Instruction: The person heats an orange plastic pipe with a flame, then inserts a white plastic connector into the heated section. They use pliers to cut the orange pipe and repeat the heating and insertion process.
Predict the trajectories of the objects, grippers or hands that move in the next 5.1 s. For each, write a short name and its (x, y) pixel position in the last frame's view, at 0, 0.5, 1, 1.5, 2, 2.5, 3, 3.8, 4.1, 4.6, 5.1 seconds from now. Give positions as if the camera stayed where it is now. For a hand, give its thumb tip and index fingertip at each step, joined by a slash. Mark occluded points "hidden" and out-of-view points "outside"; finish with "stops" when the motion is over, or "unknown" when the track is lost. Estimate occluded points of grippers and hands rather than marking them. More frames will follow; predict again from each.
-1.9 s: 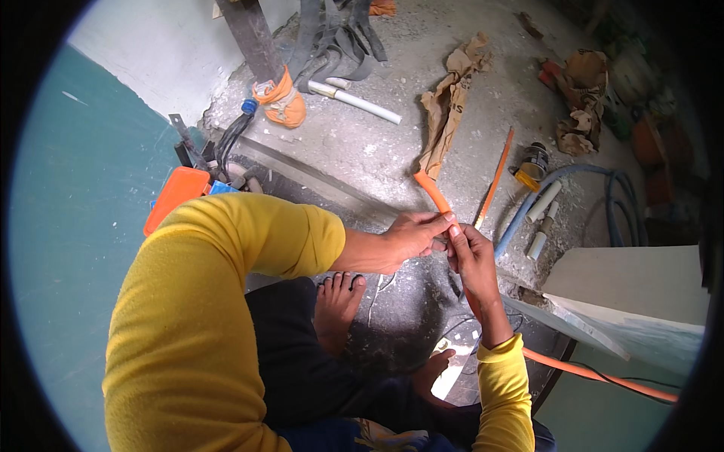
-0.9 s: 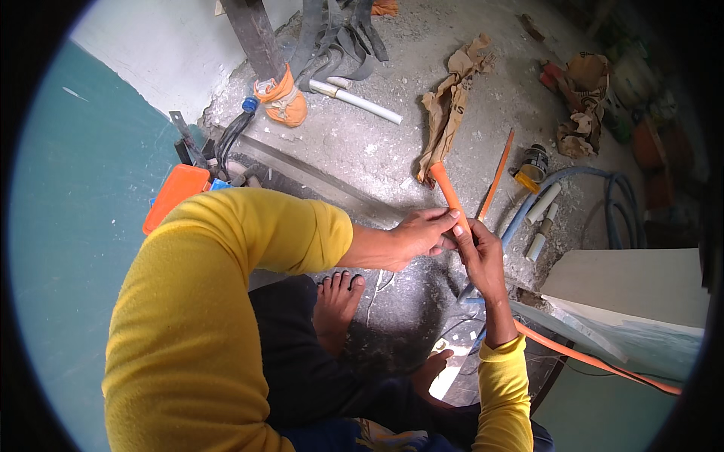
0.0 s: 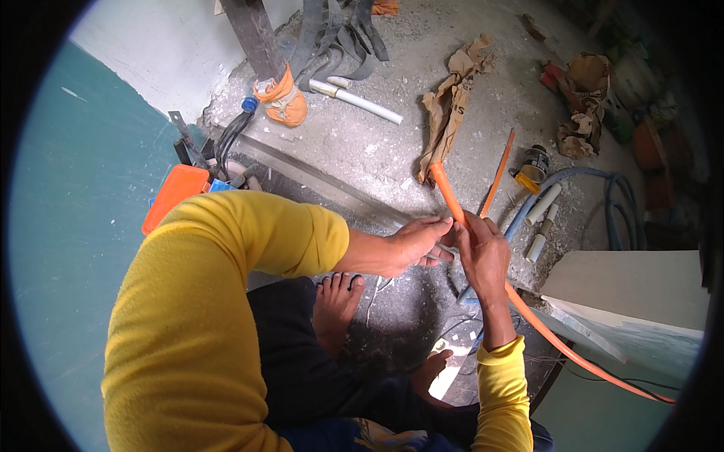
long orange plastic pipe: (515, 297) (520, 291) (524, 289) (525, 290) (515, 293) (509, 310) (508, 317) (517, 323) (521, 320) (518, 309) (516, 297)
left hand: (453, 219)/(459, 232) (452, 229)/(455, 245) (452, 242)/(452, 258) (451, 246)/(450, 263) (447, 251)/(446, 267) (440, 250)/(438, 268) (437, 246)/(435, 264) stops
right hand: (461, 227)/(464, 214) (477, 218)/(481, 206) (477, 217)/(480, 205) (474, 218)/(474, 207) (462, 223)/(468, 210) (446, 230)/(448, 228) (443, 231)/(442, 236) (457, 219)/(447, 231) (463, 214)/(452, 224) (463, 213)/(462, 213) (468, 214)/(469, 206)

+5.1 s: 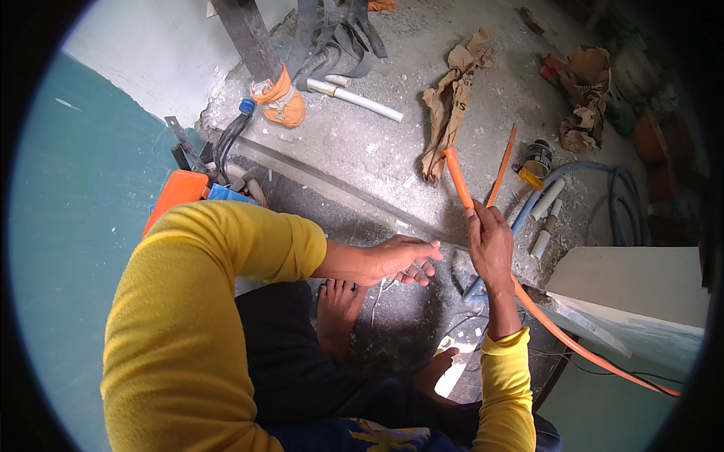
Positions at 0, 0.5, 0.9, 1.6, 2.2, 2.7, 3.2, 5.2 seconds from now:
long orange plastic pipe: (521, 295) (522, 290) (522, 288) (519, 290) (520, 298) (521, 294) (519, 293) (544, 279)

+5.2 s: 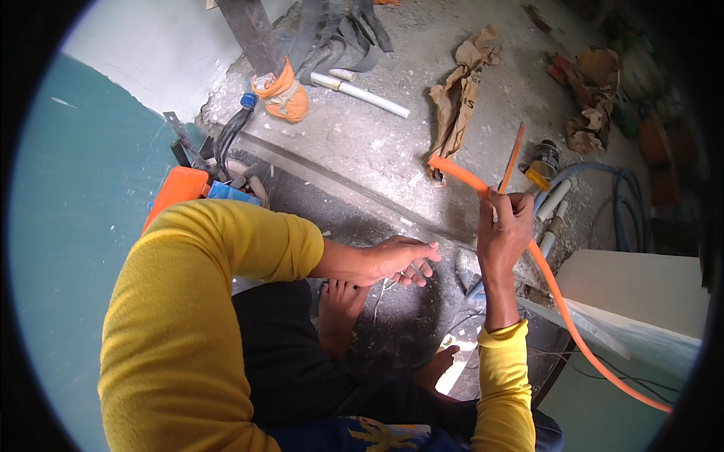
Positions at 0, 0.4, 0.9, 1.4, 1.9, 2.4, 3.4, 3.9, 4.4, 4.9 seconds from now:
long orange plastic pipe: (549, 278) (537, 278) (516, 293) (514, 305) (517, 308) (517, 289) (526, 280) (522, 278) (506, 293) (519, 317)
right hand: (485, 197)/(492, 196) (476, 201)/(483, 193) (460, 214)/(461, 217) (450, 215)/(440, 232) (451, 212)/(439, 230) (464, 207)/(474, 214) (473, 205)/(486, 207) (468, 202)/(480, 205) (450, 211)/(455, 219) (450, 209)/(435, 230)

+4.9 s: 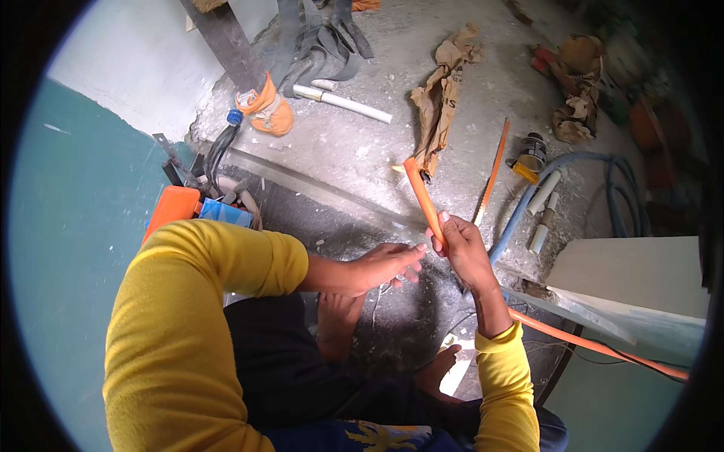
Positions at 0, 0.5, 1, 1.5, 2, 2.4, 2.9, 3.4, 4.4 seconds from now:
long orange plastic pipe: (517, 315) (495, 320) (501, 384) (557, 356) (573, 335) (545, 326) (558, 370) (569, 361) (566, 356)
white plastic connector with brownish sleeve: (545, 221) (545, 221) (558, 218) (597, 347) (599, 355) (597, 354) (600, 354) (595, 356) (595, 362)
left hand: (423, 244)/(424, 257) (457, 232)/(468, 247) (491, 249)/(503, 252) (528, 318)/(540, 300) (536, 332)/(543, 316) (535, 331)/(543, 316) (545, 331)/(548, 324) (550, 348)/(564, 325) (553, 344)/(564, 327)
right hand: (440, 213)/(427, 235) (495, 241)/(484, 249) (552, 238)/(562, 224) (592, 364)/(606, 338) (599, 368)/(607, 351) (598, 368)/(608, 347) (592, 369)/(610, 347) (585, 376)/(606, 353) (584, 382)/(606, 354)

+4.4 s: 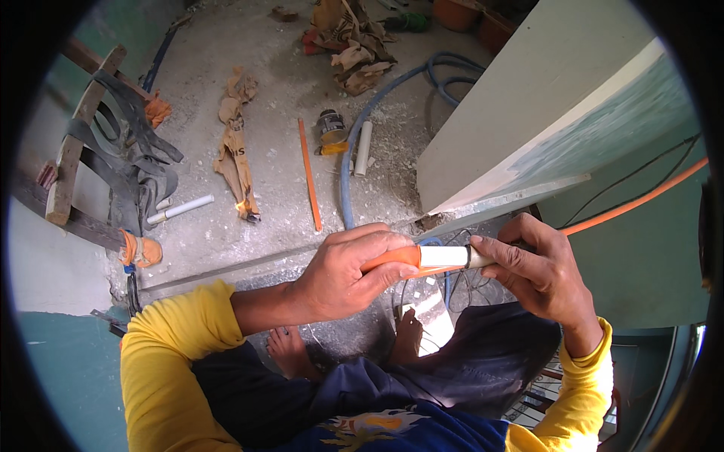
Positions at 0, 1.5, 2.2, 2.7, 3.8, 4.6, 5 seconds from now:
long orange plastic pipe: (436, 271) (390, 262) (392, 267) (386, 274) (376, 274) (388, 269) (440, 252)
white plastic connector with brownish sleeve: (465, 257) (460, 272) (461, 276) (458, 280) (451, 280) (447, 275) (427, 272)
left hand: (407, 273)/(410, 251) (406, 280)/(408, 248) (408, 287)/(412, 254) (401, 296)/(403, 261) (393, 295)/(397, 260) (391, 291)/(397, 258) (389, 287)/(390, 264)
right hand: (488, 276)/(475, 240) (473, 294)/(466, 254) (472, 295)/(465, 255) (462, 296)/(456, 262) (456, 299)/(451, 264) (452, 298)/(448, 269) (445, 302)/(441, 259)

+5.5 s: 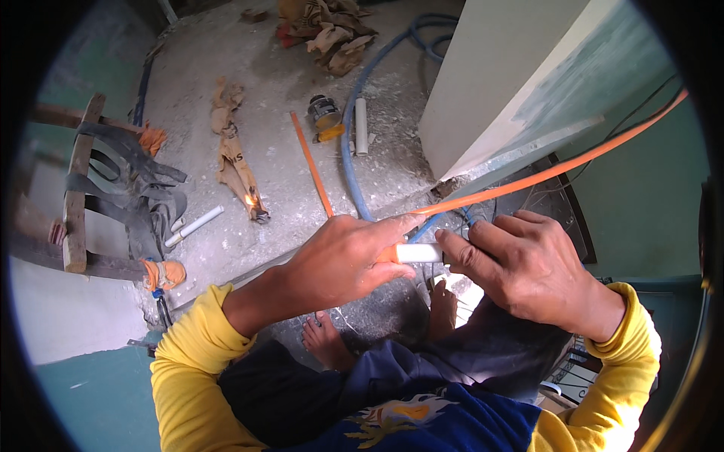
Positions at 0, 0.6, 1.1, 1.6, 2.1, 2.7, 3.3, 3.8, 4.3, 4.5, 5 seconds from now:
long orange plastic pipe: (445, 207) (453, 218) (518, 209) (502, 207) (550, 189) (542, 168) (579, 160) (582, 190) (597, 191) (591, 191) (584, 193)
white plastic connector with brownish sleeve: (437, 253) (419, 249) (432, 242) (449, 243) (522, 220) (586, 237) (567, 283) (578, 286) (574, 297) (573, 293) (566, 290)
left hand: (407, 277)/(424, 217) (401, 257)/(418, 211) (400, 259)/(421, 212) (419, 258)/(418, 240) (469, 246)/(474, 186) (499, 199)/(538, 214) (523, 153)/(544, 163) (542, 173)/(563, 191) (556, 184)/(578, 211) (549, 184)/(569, 209) (541, 185)/(561, 209)
right hand: (475, 278)/(453, 236) (446, 268)/(449, 240) (447, 265)/(438, 228) (464, 263)/(450, 225) (499, 260)/(503, 211) (555, 237)/(568, 218) (557, 297)/(574, 266) (569, 298)/(588, 276) (566, 309)/(577, 289) (567, 305)/(584, 286) (558, 302)/(572, 285)

